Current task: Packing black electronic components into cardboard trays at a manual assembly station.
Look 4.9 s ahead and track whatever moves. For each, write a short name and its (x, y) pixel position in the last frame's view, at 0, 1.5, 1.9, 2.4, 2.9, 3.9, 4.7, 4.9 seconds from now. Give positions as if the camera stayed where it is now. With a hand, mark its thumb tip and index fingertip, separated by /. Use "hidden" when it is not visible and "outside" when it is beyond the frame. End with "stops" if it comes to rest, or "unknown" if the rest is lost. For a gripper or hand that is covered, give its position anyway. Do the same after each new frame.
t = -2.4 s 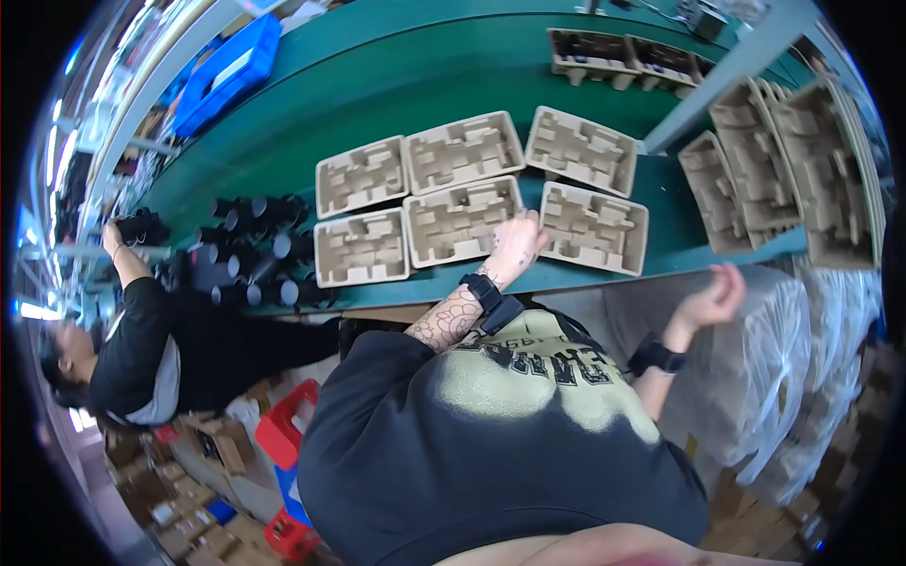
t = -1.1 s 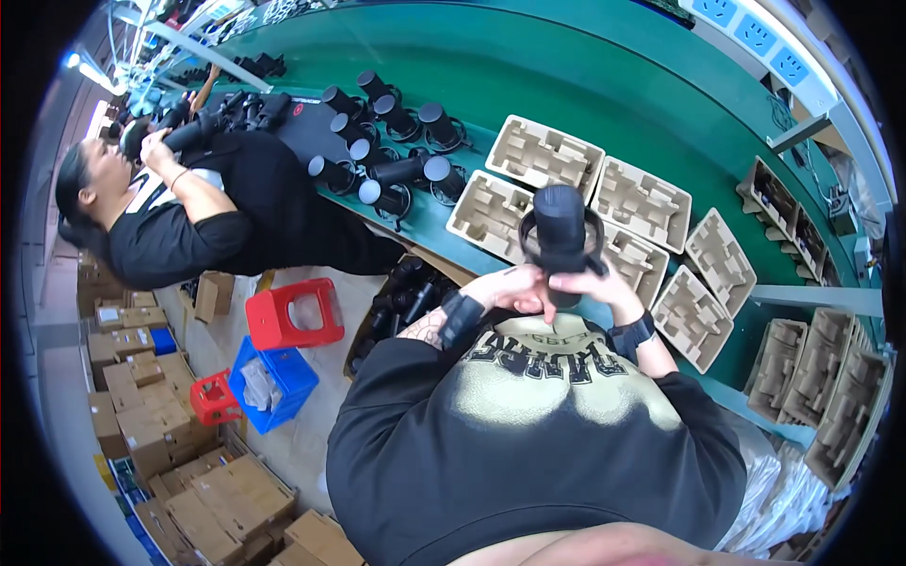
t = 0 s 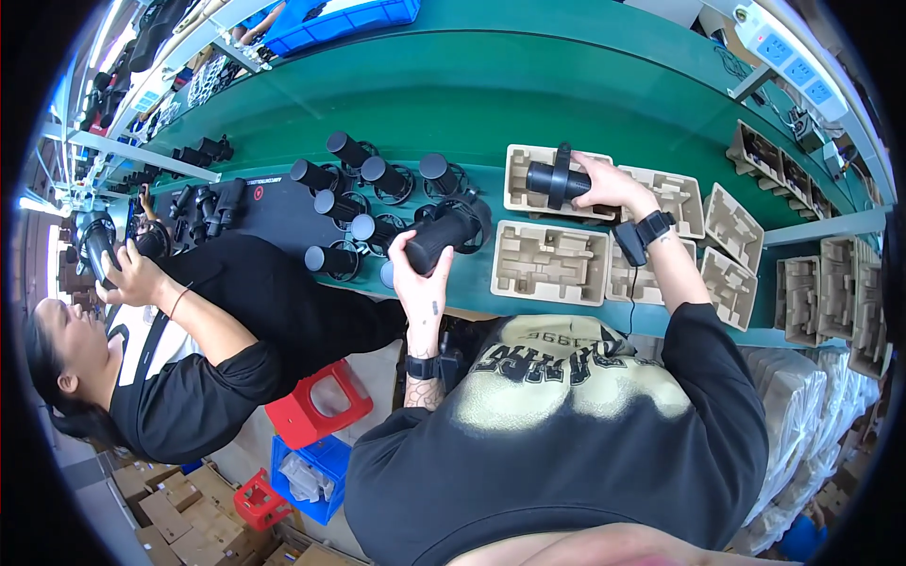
black microphone with ring mount: (446, 233) (542, 264) (552, 264) (565, 265) stops
black microphone with ring mount: hidden (434, 215) (536, 235) (651, 276) stops
black microphone with ring mount: hidden hidden (425, 264) (420, 268) (530, 254) (659, 207) stops
black microphone with ring mount: hidden hidden hidden hidden hidden (582, 196) (733, 230) (730, 231)
left hand: (447, 246)/(413, 228) (423, 236)/(416, 215) (506, 271)/(540, 269) (412, 280)/(392, 258) (510, 271)/(536, 284) (547, 204)/(553, 207) (570, 246)/(565, 244) (464, 207)/(442, 200)
right hand: (576, 200)/(570, 154) (576, 265)/(577, 237) (562, 298)/(545, 246) (671, 299)/(665, 260) (584, 307)/(579, 254) (635, 267)/(640, 218) (734, 232)/(736, 210) (723, 262)/(729, 241)

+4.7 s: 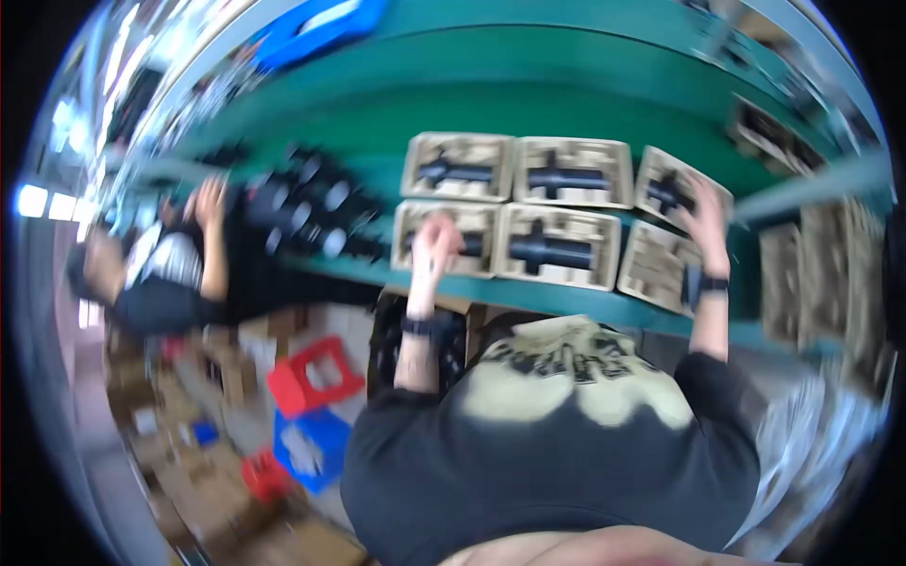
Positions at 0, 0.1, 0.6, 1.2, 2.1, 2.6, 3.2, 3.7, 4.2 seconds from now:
molded cardboard tray: (457, 167) (457, 167) (457, 167) (457, 167) (457, 167) (444, 175) (519, 94) (535, 103) (555, 100)
molded cardboard tray: (573, 173) (573, 173) (573, 173) (573, 173) (573, 173) (553, 175) (611, 113) (629, 120) (648, 119)
molded cardboard tray: (679, 194) (679, 194) (679, 194) (679, 194) (679, 194) (658, 165) (692, 140) (708, 140) (723, 141)
black microphone with ring mount: (453, 171) (453, 171) (453, 171) (453, 171) (453, 171) (440, 182) (517, 90) (536, 98) (558, 95)
black microphone with ring mount: (566, 178) (566, 178) (566, 178) (566, 178) (566, 178) (547, 181) (613, 107) (632, 115) (647, 115)
black microphone with ring mount: (672, 195) (665, 196) (665, 196) (665, 196) (665, 196) (653, 170) (691, 132) (709, 134) (722, 137)
black microphone with ring mount: hidden (344, 218) (388, 183) (660, 267) (675, 278) stops
left hand: (446, 230)/(446, 229) (360, 207)/(341, 203) (374, 221)/(379, 213) (516, 250)/(514, 239) (464, 207)/(461, 202) (509, 169)/(496, 177) (579, 102)/(567, 97) (599, 115)/(587, 104) (613, 114)/(599, 108)
right hand: (674, 198)/(673, 171) (658, 233)/(661, 208) (613, 271)/(623, 214) (673, 276)/(669, 248) (659, 258)/(673, 248) (604, 180)/(618, 173) (648, 120)/(653, 118) (671, 127)/(674, 124) (684, 134)/(686, 133)

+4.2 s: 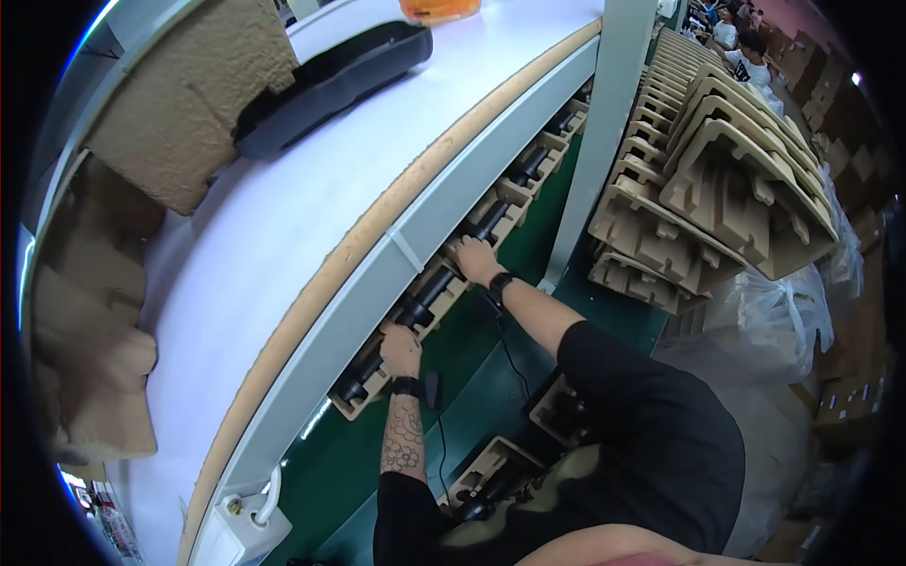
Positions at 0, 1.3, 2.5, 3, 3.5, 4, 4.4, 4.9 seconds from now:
molded cardboard tray: (364, 376) (416, 330) stops
molded cardboard tray: outside outside (413, 546) (323, 563) (272, 513) (288, 513) (280, 507) (280, 507)
molded cardboard tray: (429, 297) (485, 239) stops
molded cardboard tray: (488, 478) (488, 478) (480, 466) (354, 500) (295, 458) (319, 459) (306, 463) (306, 463)
molded cardboard tray: (491, 222) (525, 210) stops
molded cardboard tray: (559, 410) (559, 410) (562, 393) (428, 422) (335, 388) (358, 401) (352, 410) (352, 410)
black microphone with ring mount: (361, 374) (418, 337) stops
black microphone with ring mount: outside outside (414, 547) (325, 565) (275, 518) (285, 513) stops
black microphone with ring mount: (488, 491) (488, 491) (479, 475) (357, 508) (296, 458) (315, 457) (308, 465) (308, 465)
black microphone with ring mount: (425, 300) (486, 248) stops
black microphone with ring mount: (487, 224) (505, 186) stops
black microphone with ring mount: (566, 415) (566, 415) (560, 397) (431, 425) (339, 388) (356, 394) (353, 414) (353, 414)
molded cardboard tray: (743, 195) (743, 195) (743, 195) (743, 195) (743, 195) (743, 195) (743, 195) (730, 163)
left hand: (405, 326)/(393, 332) (447, 509)/(423, 512) (446, 486)/(426, 486) (333, 511)/(329, 510) (290, 472)/(276, 468) (309, 464)/(299, 463) (310, 454)/(293, 454) (497, 420)/(478, 408)
right hand: (463, 259)/(463, 253) (537, 336)/(528, 335) (522, 440)/(527, 421) (394, 474)/(389, 453) (310, 436)/(306, 416) (336, 433)/(334, 415) (406, 475)/(393, 460) (809, 218)/(850, 181)

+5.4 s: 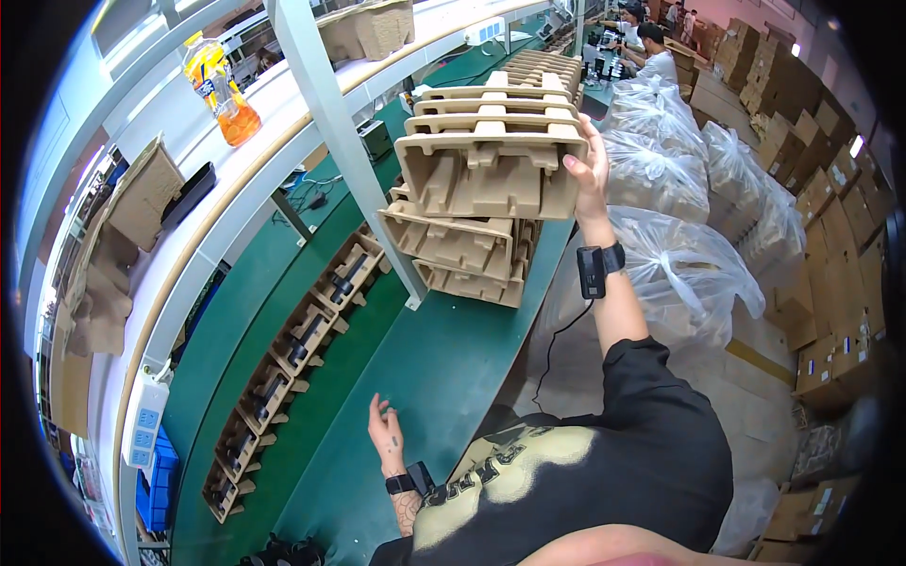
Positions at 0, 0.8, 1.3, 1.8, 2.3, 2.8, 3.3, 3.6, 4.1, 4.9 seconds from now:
molded cardboard tray: (493, 173) (364, 430) (379, 472) (370, 494) (357, 504) (286, 497) (345, 525) (334, 521) (355, 526) (258, 507)
left hand: (390, 411)/(378, 395) (303, 493)/(280, 462) (329, 508)/(336, 517) (332, 538)/(337, 537) (340, 546)/(340, 548) (279, 547)/(275, 551) (312, 557)/outside outside (322, 558)/outside (254, 548)/(260, 548)
right hand: (572, 156)/(579, 112) (399, 378)/(394, 345) (398, 434)/(383, 410) (369, 451)/(354, 431) (352, 472)/(335, 444) (329, 448)/(319, 430) (339, 473)/(324, 449) (333, 470)/(317, 446) (349, 479)/(328, 446) (369, 473)/(353, 449)

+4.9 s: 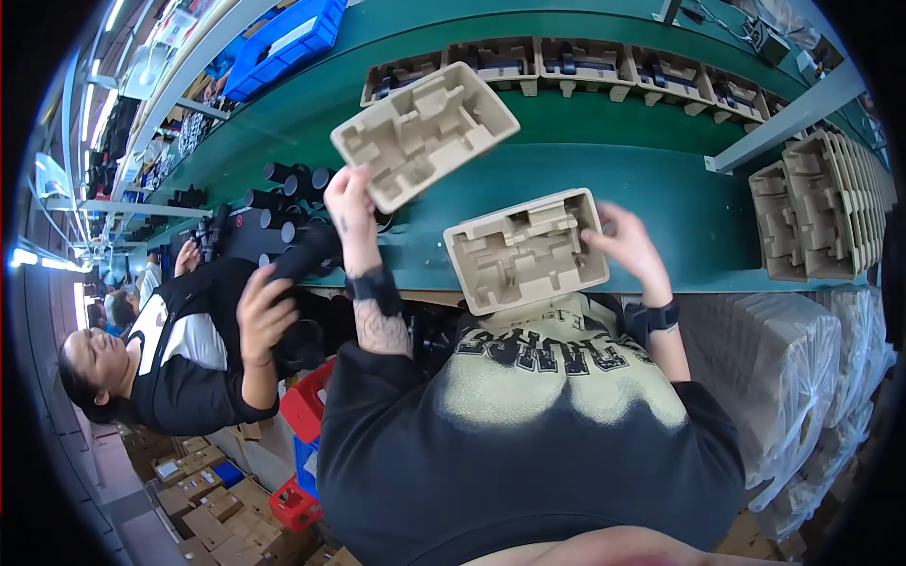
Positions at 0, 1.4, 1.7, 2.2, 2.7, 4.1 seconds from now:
molded cardboard tray: (425, 136) (456, 171) stops
molded cardboard tray: (527, 252) (568, 169) stops
molded cardboard tray: hidden (527, 263) (520, 290) (556, 276) (587, 237) (647, 172)
molded cardboard tray: hidden (523, 218) (540, 222) (570, 230) hidden (496, 246)
left hand: (365, 166)/(370, 171) (469, 253)/(461, 260) (450, 275)/(448, 283) (500, 263)/(494, 273) (512, 257)/(517, 246) (521, 250)/(508, 224)
right hand: (593, 230)/(598, 196) (598, 272)/(598, 237) (604, 294)/(604, 257) (631, 290)/(635, 250) (663, 250)/(661, 209) (848, 234)/(869, 216)

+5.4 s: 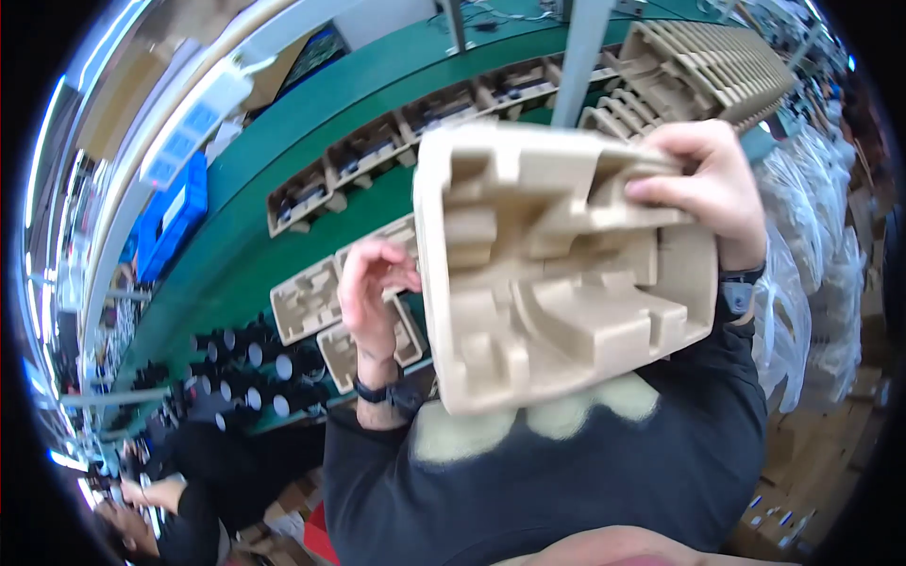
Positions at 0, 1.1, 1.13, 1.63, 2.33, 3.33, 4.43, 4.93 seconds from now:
molded cardboard tray: (566, 266) (488, 311) (489, 314) (461, 300) (586, 240) (571, 260) stops
molded cardboard tray: hidden hidden hidden hidden (468, 290) (463, 300) (472, 303) (430, 297)
left hand: (365, 262)/(396, 243) (437, 330)/(431, 337) (432, 329)/(427, 335) (398, 316)/(400, 315) (422, 327)/(410, 317) (414, 345)/(417, 357) (423, 367)/(417, 379) (444, 302)/(424, 295)
right hand: (633, 175)/(635, 154) (559, 264)/(557, 244) (556, 264)/(553, 242) (528, 258)/(524, 225) (628, 215)/(631, 194) (531, 274)/(522, 237) (545, 286)/(531, 248) (492, 308)/(484, 252)

